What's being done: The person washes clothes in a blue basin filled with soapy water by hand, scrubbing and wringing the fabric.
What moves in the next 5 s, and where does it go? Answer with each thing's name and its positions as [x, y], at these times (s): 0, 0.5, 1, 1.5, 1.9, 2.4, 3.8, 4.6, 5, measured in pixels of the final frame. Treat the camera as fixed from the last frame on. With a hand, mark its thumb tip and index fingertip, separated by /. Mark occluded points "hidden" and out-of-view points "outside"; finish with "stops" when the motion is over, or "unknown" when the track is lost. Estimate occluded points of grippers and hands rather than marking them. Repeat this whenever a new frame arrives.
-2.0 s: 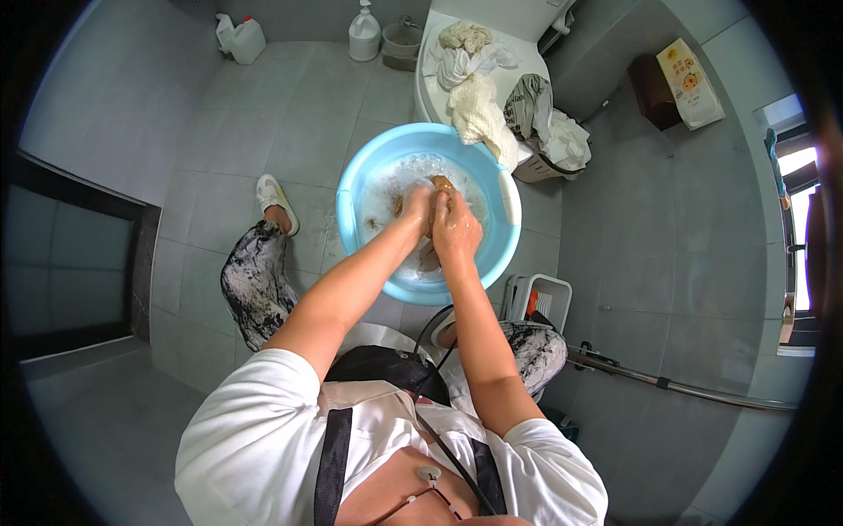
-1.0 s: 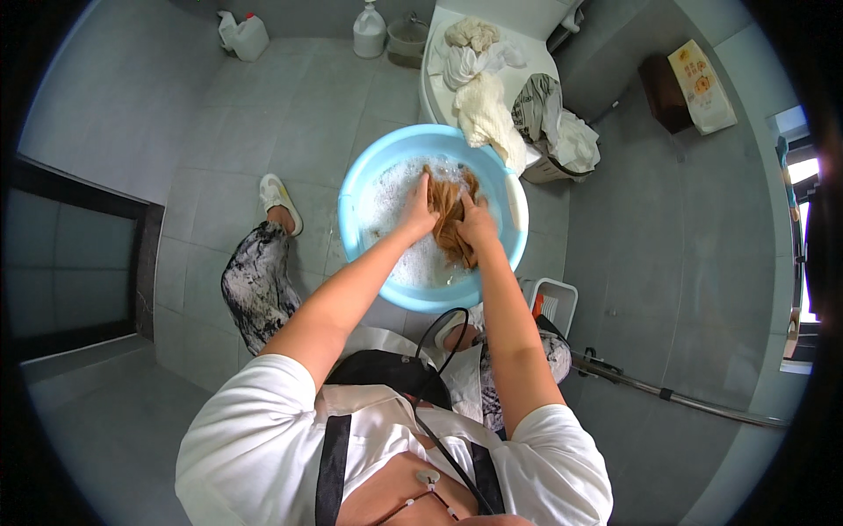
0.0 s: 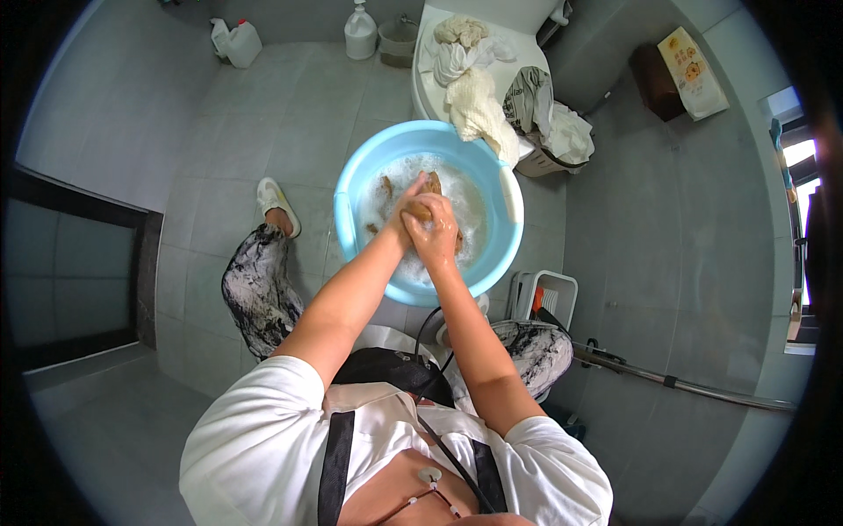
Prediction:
brown garment: [425, 206] [437, 208] [444, 218] [433, 231] [425, 239] [439, 203] [453, 167] [434, 204] [444, 192]
left hand: [424, 178]/[441, 187] [398, 145]/[401, 153] [418, 221]/[412, 217] [417, 233]/[426, 206] [419, 218]/[420, 199] [421, 179]/[429, 177] [434, 89]/[419, 116] [415, 233]/[422, 182] [407, 217]/[406, 202]
right hand: [412, 218]/[417, 200] [474, 187]/[484, 181] [468, 247]/[476, 234] [445, 246]/[447, 233] [450, 229]/[453, 220] [467, 192]/[480, 170] [513, 124]/[511, 129] [439, 236]/[447, 181] [440, 247]/[441, 227]

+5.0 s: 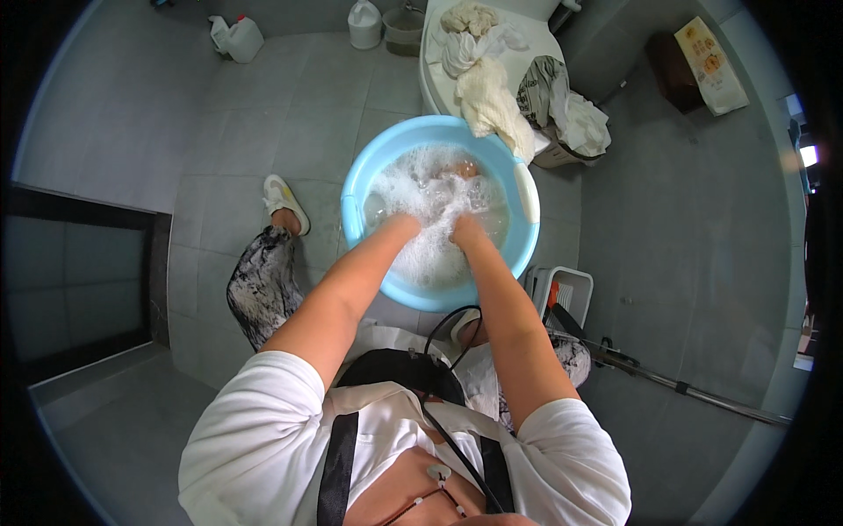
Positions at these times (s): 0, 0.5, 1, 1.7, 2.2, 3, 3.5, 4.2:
brown garment: [454, 187] [453, 222] [434, 208] [450, 207] [442, 209] [449, 216] [431, 214] [445, 215]
left hand: [416, 213]/[415, 197] [425, 222]/[419, 211] [406, 170]/[413, 191] [428, 174]/[439, 176] [406, 213]/[407, 175] [413, 237]/[414, 212] [414, 246]/[417, 214] [416, 211]/[412, 174]
right hand: [451, 244]/[451, 223] [465, 193]/[475, 183] [444, 193]/[460, 186] [476, 195]/[483, 197] [483, 220]/[488, 192] [462, 222]/[459, 215] [444, 182]/[452, 154] [485, 198]/[485, 201]

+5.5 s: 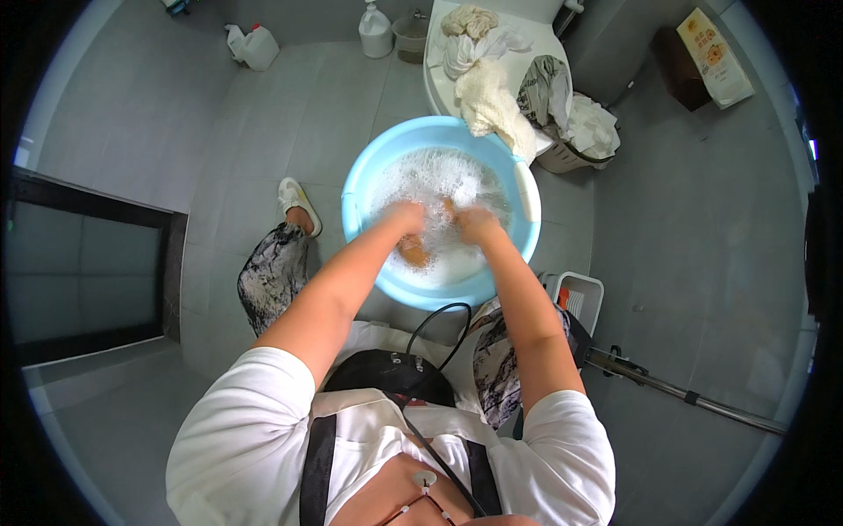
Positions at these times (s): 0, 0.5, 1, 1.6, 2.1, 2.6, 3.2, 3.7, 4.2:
brown garment: [428, 237] [423, 212] [441, 216] [447, 198] [439, 207] [451, 194] [465, 171] [441, 203] [473, 196]
left hand: [415, 235]/[419, 201] [412, 163]/[436, 178] [430, 162]/[438, 176] [415, 150]/[420, 149] [440, 147]/[445, 137] [403, 139]/[417, 113] [432, 69]/[436, 70] [466, 150]/[456, 133] [399, 160]/[404, 160]
right hand: [465, 235]/[457, 215] [422, 218]/[437, 183] [449, 194]/[454, 184] [500, 203]/[505, 174] [497, 192]/[483, 197] [539, 156]/[530, 146] [574, 121]/[563, 101] [496, 149]/[494, 135] [564, 162]/[564, 148]

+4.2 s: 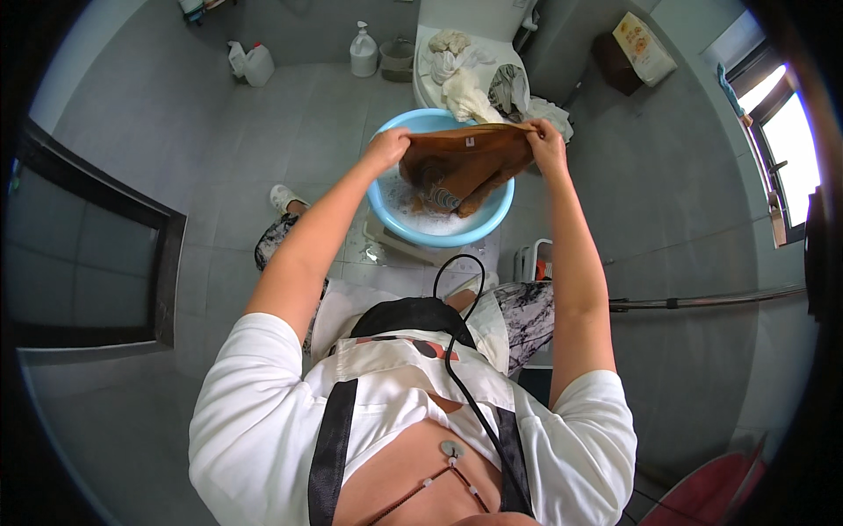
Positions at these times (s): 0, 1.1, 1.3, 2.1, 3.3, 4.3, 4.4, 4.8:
brown garment: [464, 163] [480, 105] [488, 96] [450, 152] [428, 248] [442, 177] [443, 177] [442, 188]
left hand: [405, 139]/[408, 141] [440, 20]/[455, 23] outside [415, 111]/[429, 113] [424, 197]/[413, 197] [418, 145]/[424, 143] [419, 141]/[428, 140] [435, 153]/[443, 159]
right hand: [529, 132]/[528, 123] [566, 60]/[547, 52] [632, 0]/outside [505, 131]/[494, 127] [433, 225]/[439, 224] [476, 157]/[473, 153] [472, 154]/[470, 150] [452, 147]/[457, 154]

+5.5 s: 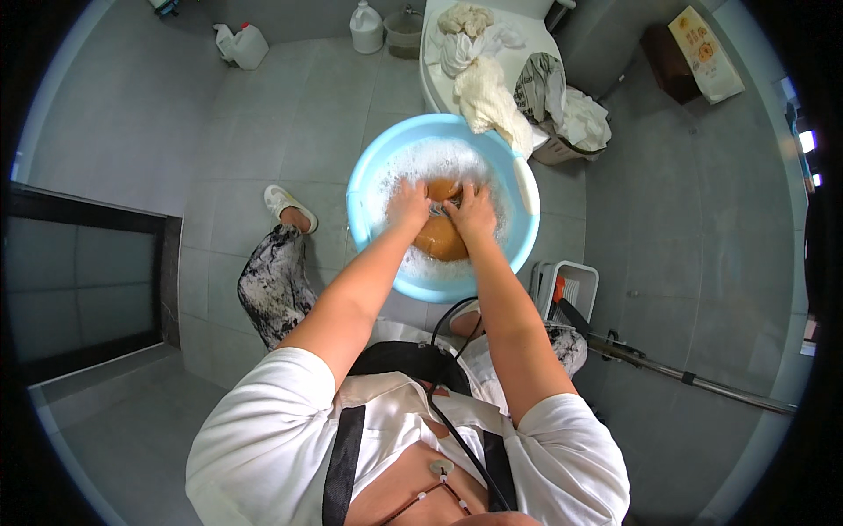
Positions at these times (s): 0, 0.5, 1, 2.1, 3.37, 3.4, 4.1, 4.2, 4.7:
brown garment: [441, 222] [440, 232] [445, 206] [448, 230] [472, 215] [474, 215] [452, 204] [454, 212] [442, 235]
left hand: [426, 202]/[421, 185] [431, 184]/[424, 179] [427, 166]/[440, 166] [449, 185]/[453, 195] [429, 238]/[425, 223] [428, 235]/[424, 222] [420, 173]/[415, 151] [427, 186]/[421, 157] [419, 197]/[420, 194]
right hand: [448, 205]/[467, 183] [474, 199]/[483, 190] [443, 210]/[461, 183] [472, 176]/[482, 183] [553, 172]/[531, 161] [558, 170]/[538, 158] [502, 185]/[507, 171] [479, 197]/[495, 172] [465, 216]/[475, 201]

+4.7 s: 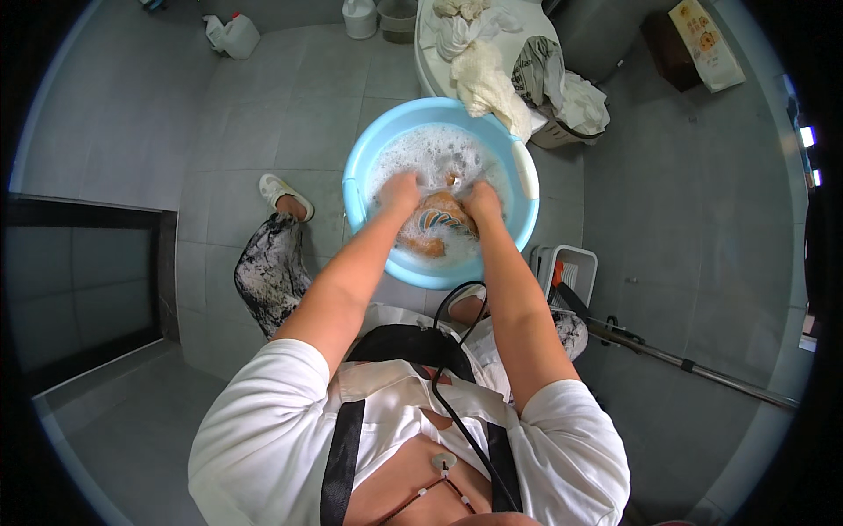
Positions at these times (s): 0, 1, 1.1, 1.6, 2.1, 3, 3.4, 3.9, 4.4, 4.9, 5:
brown garment: [439, 220] [440, 211] [442, 204] [440, 192] [481, 131] [484, 146] [446, 193] [435, 188] [434, 183] [458, 152] [462, 164]
left hand: [415, 182]/[416, 178] [428, 154]/[443, 168] [427, 155]/[437, 170] [426, 113]/[442, 117] [390, 160]/[397, 157] [394, 152]/[407, 152] [405, 165]/[383, 164] [418, 174]/[407, 180] [413, 113]/[427, 123] [423, 78]/[442, 88] [420, 99]/[425, 106]
right hand: [462, 199]/[472, 184] [445, 170]/[453, 172] [463, 161]/[470, 164] [454, 165]/[456, 161] [574, 9]/outside [556, 82]/[538, 61] [454, 189]/[484, 159] [441, 206]/[446, 194] [461, 213]/[475, 164] [472, 170]/[476, 161] [494, 171]/[497, 164]

